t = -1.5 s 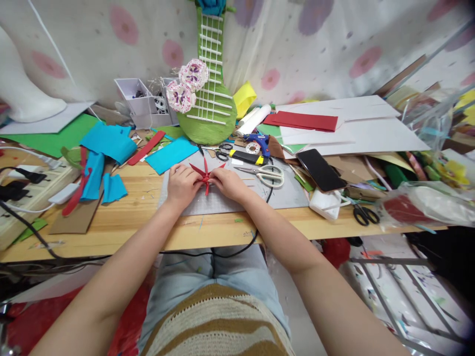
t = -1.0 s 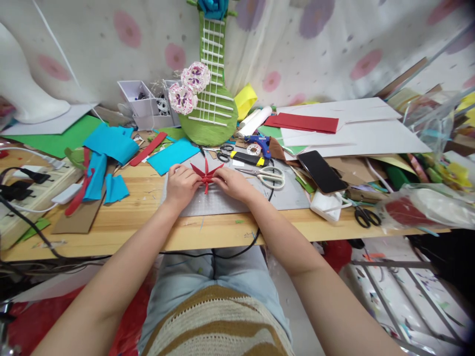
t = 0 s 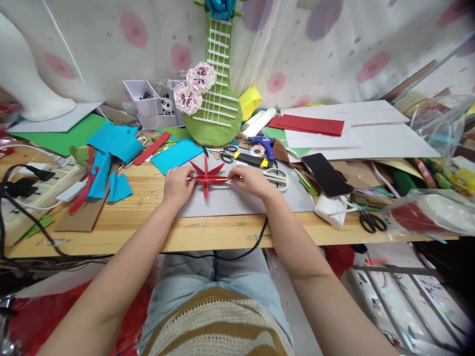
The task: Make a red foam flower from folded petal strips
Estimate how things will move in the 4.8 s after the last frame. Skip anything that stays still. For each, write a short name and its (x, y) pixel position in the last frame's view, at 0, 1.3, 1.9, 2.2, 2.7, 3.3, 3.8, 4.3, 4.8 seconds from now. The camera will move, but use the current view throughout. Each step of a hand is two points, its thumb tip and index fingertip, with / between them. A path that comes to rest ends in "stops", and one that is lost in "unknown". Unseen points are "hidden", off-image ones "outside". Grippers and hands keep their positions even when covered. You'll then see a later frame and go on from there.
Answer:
red foam flower: (206, 179) (202, 174) (198, 168) stops
thin silver wire: (222, 181) (236, 159) (205, 177) (207, 181) (207, 181) (205, 185) hidden hidden hidden
left hand: (195, 178)/(196, 174) (194, 178)/(195, 170) (186, 177)/(189, 170) (199, 186)/(204, 177) (200, 185)/(203, 182) (199, 188)/(202, 185) (198, 188)/(199, 183) (196, 189)/(204, 184) (198, 190)/(203, 184)
right hand: (235, 180)/(230, 180) (238, 166)/(237, 162) (217, 178)/(215, 180) (212, 182)/(209, 182) (214, 182)/(212, 182) (210, 187)/(208, 186) (204, 189)/(201, 185) (211, 185)/(205, 186) (205, 187)/(203, 186)

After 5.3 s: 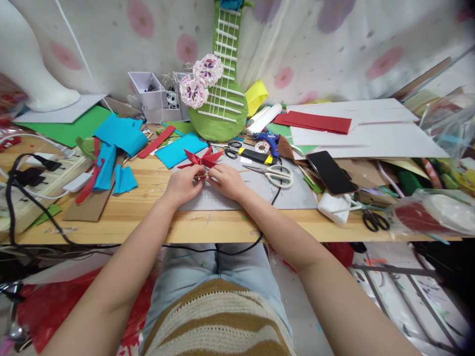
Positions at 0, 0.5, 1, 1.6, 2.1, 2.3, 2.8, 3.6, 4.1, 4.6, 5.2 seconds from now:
left hand: (200, 182)/(206, 175) (202, 181)/(207, 176) (201, 180)/(205, 176) (201, 178)/(205, 171) (201, 176)/(202, 172) (198, 178)/(204, 171) (201, 178)/(205, 173) (203, 179)/(207, 175) (204, 175)/(205, 168) (206, 175)/(207, 167) (202, 172)/(204, 165)

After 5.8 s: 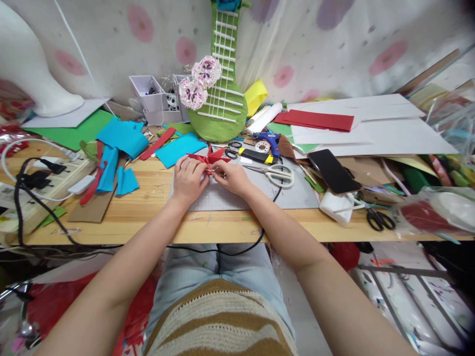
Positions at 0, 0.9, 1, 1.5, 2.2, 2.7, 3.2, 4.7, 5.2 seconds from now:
left hand: (207, 173)/(208, 168) (204, 176)/(202, 175) (204, 175)/(202, 174) (206, 180)/(202, 177) (204, 177)/(203, 177) (206, 177)/(209, 178) (206, 175)/(205, 176) stops

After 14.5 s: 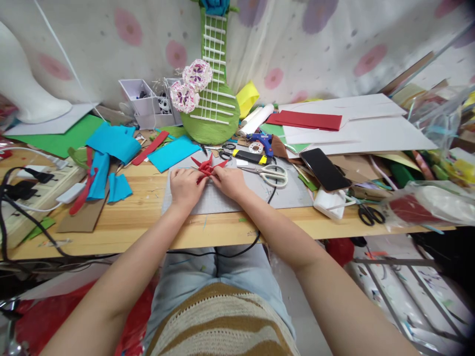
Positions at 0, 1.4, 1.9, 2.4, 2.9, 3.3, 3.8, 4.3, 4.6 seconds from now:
red foam flower: (206, 169) (207, 177) stops
left hand: (207, 177)/(205, 178) (204, 180)/(197, 177) (204, 179)/(197, 174) (203, 180)/(198, 176) (205, 180)/(197, 170) (205, 182)/(203, 178) (208, 181)/(205, 182) stops

